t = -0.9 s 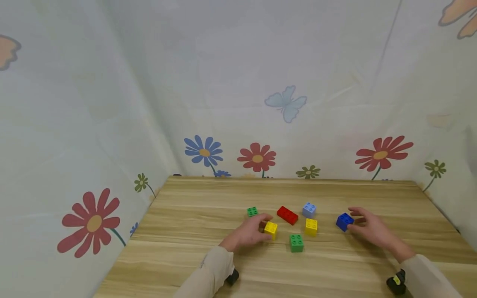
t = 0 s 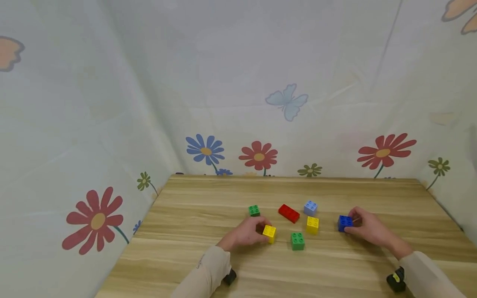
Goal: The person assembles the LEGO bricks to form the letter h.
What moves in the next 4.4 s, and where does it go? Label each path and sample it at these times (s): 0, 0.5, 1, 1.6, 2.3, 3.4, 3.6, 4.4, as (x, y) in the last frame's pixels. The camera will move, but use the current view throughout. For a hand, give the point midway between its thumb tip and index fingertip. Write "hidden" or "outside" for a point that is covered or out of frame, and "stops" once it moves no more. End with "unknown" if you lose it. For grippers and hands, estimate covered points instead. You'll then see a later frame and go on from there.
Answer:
dark blue square brick: (345, 223) (336, 225) (318, 224) (293, 226) (276, 229) (272, 230) (273, 230) (269, 229)
right hand: (339, 221) (328, 222) (310, 222) (285, 225) (268, 229) (264, 230) (264, 231) (260, 229)

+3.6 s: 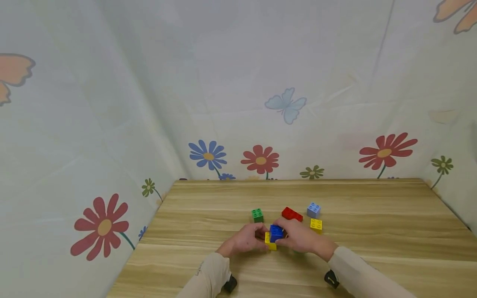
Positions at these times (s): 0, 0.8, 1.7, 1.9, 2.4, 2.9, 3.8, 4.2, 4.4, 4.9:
yellow square brick: (270, 243) (270, 244) (271, 245) (271, 245) (272, 245) (273, 247) (273, 246) (273, 246) (273, 247) (256, 244)
dark blue square brick: (277, 233) (272, 232) (272, 231) (273, 232) (272, 232) (272, 233) (272, 233) (272, 233) (272, 233) (254, 232)
left hand: (264, 239) (263, 240) (264, 239) (265, 239) (266, 239) (266, 240) (266, 241) (265, 241) (265, 240) (249, 240)
right hand: (267, 234) (264, 232) (263, 232) (263, 232) (264, 232) (263, 234) (265, 234) (264, 234) (265, 233) (277, 226)

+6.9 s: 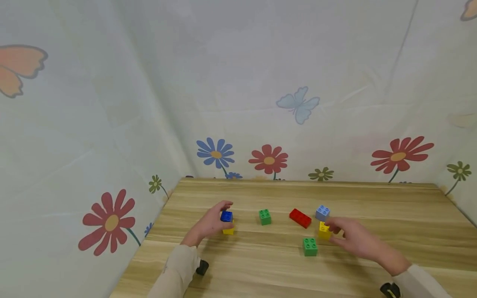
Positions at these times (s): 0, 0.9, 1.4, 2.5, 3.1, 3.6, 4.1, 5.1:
green square brick: (265, 217) (265, 217) (265, 217) (264, 226) stops
green square brick: (310, 247) (310, 247) (310, 247) (301, 241) (294, 231) (288, 226) (287, 227) (283, 228)
left hand: (230, 212) (262, 214) (262, 215) (260, 225) (260, 227) stops
right hand: (319, 231) (307, 241) (302, 245) (292, 240) (286, 229) (280, 224) (279, 224) (276, 225)

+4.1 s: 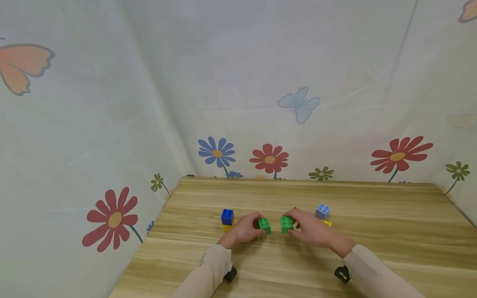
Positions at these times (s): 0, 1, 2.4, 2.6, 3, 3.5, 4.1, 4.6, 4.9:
green square brick: (287, 224) (284, 225) (271, 220) (270, 221) (269, 221) (265, 221) stops
right hand: (279, 222) (276, 223) (265, 221) (264, 221) (263, 219) (259, 219) stops

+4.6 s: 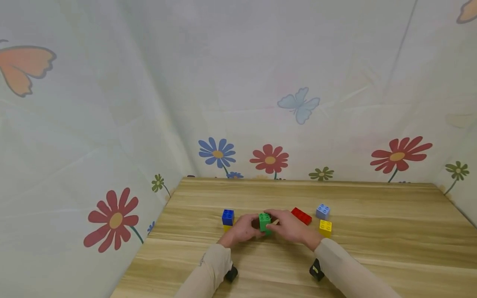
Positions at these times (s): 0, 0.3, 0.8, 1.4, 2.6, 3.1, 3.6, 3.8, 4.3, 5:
green square brick: (267, 230) (266, 230) (267, 230) (267, 229) (267, 220) stops
green square brick: (265, 220) (264, 220) (265, 219) (264, 219) (267, 211) stops
left hand: (262, 226) (262, 226) (262, 225) (262, 224) (260, 212) (238, 202) (226, 211) (226, 212) (228, 215) (230, 222)
right hand: (259, 218) (258, 217) (259, 217) (258, 217) (269, 203) (295, 209) (312, 219) (314, 222) (313, 223) (297, 216)

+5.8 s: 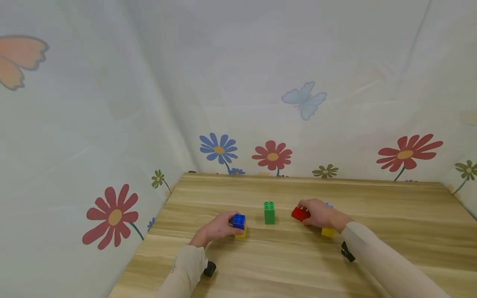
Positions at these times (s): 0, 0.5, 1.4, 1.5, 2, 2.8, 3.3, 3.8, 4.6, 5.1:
yellow square brick: (241, 234) (253, 241) (277, 250) (278, 250) (275, 248) (278, 249) stops
dark blue square brick: (239, 221) (251, 227) (277, 237) (278, 237) (275, 235) (278, 239) (280, 241) stops
long red brick: (300, 214) (300, 218) (296, 231) (296, 231) (291, 230) (285, 231) stops
left hand: (239, 226) (250, 231) (277, 239) (277, 239) (274, 238) (279, 238) (277, 236) stops
right hand: (293, 216) (291, 217) (286, 229) (285, 230) (281, 228) (273, 230) stops

